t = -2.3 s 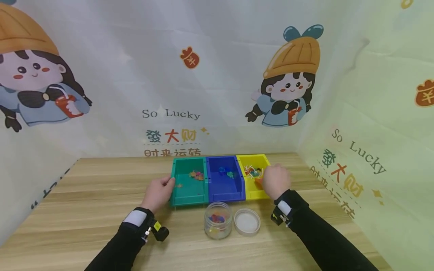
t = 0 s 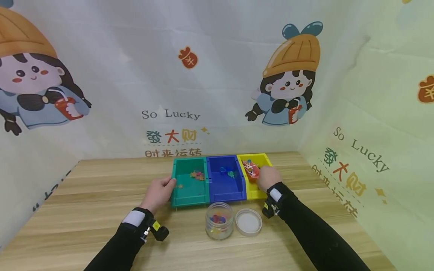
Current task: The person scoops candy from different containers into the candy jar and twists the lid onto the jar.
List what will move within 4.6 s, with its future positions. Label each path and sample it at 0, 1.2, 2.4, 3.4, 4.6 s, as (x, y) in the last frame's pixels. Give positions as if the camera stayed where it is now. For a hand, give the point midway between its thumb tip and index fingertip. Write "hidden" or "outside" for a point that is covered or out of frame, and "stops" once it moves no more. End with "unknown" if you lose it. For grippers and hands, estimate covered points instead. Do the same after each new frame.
pink plastic scoop: (253, 173) (256, 164) (260, 162) (251, 164) (239, 189)
bunch of small lollipops: (251, 168) (254, 161) (258, 158) (247, 161) (234, 187)
left hand: (174, 175) (172, 171) (192, 180) (210, 202) (215, 210)
right hand: (253, 176) (254, 173) (262, 167) (256, 168) (248, 186)

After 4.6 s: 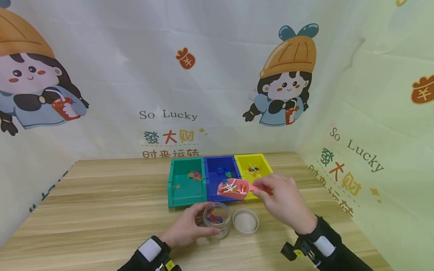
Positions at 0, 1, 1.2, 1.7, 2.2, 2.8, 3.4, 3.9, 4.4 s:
pink plastic scoop: (236, 189) (235, 202) (234, 202) (234, 203) (232, 204) (225, 202) (214, 192) (205, 185) (202, 178)
bunch of small lollipops: (231, 187) (220, 211) (216, 219) stops
left hand: (212, 210) (212, 211) (212, 211) (212, 211) (211, 210) (207, 202) (187, 183) (171, 172) (166, 172)
right hand: (245, 186) (240, 194) (240, 194) (240, 194) (240, 196) (232, 194) (220, 186) (211, 179) (206, 172)

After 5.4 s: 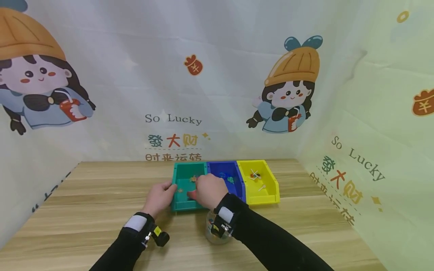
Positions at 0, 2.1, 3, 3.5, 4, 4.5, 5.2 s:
pink plastic scoop: hidden (184, 183) (185, 178) (186, 174) (189, 172) (193, 170) (202, 166)
bunch of star-shaped candies: (193, 179) (182, 179) (183, 174) (185, 171) (186, 168) (189, 166) (194, 161)
right hand: (192, 189) (189, 179) (189, 180) (190, 179) (192, 180) (196, 181) (206, 173)

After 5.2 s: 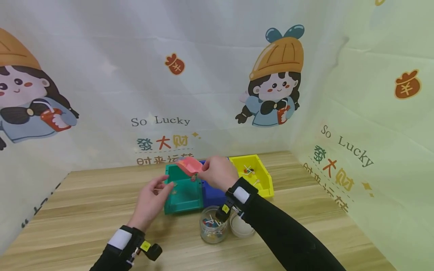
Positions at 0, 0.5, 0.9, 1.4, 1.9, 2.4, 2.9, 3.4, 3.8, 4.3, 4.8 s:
pink plastic scoop: (192, 166) (203, 163) (214, 163) (221, 171) (227, 179) (230, 193) (229, 207) (226, 206) (228, 206) (227, 204) (225, 189)
bunch of star-shaped candies: (184, 162) (193, 157) (203, 158) (209, 165) (214, 174) (216, 191) (224, 215) (212, 223) stops
left hand: (170, 176) (178, 179) (187, 186) (199, 201) (208, 212) (208, 214) (209, 214) (208, 214) (208, 214) (207, 209) (199, 193)
right hand: (197, 174) (209, 169) (220, 168) (228, 174) (234, 182) (238, 193) (232, 199) (229, 199) (230, 200) (230, 197) (229, 184)

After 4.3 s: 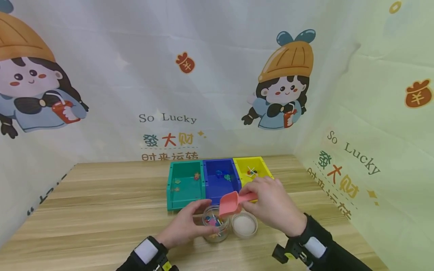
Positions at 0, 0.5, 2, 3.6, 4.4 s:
pink plastic scoop: (231, 203) (229, 189) (224, 191) (217, 182) (219, 172)
left hand: (210, 208) (203, 191) (169, 177) stops
right hand: (234, 197) (234, 184) (222, 184) (218, 180) (219, 177)

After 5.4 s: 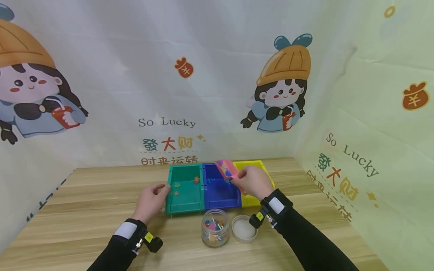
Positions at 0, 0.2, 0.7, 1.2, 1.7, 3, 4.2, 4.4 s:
pink plastic scoop: (229, 170) (232, 167) (234, 164) (235, 168) (235, 174) (229, 207) (232, 206) (232, 204)
bunch of blue and purple candies: (227, 169) (229, 166) (231, 164) (232, 168) (231, 175) (214, 224) stops
left hand: (166, 181) (165, 178) (172, 174) (192, 189) (207, 208) (211, 217) (207, 206) (200, 197)
right hand: (229, 179) (232, 175) (239, 170) (241, 172) (242, 177) (229, 200) (233, 199) (234, 196)

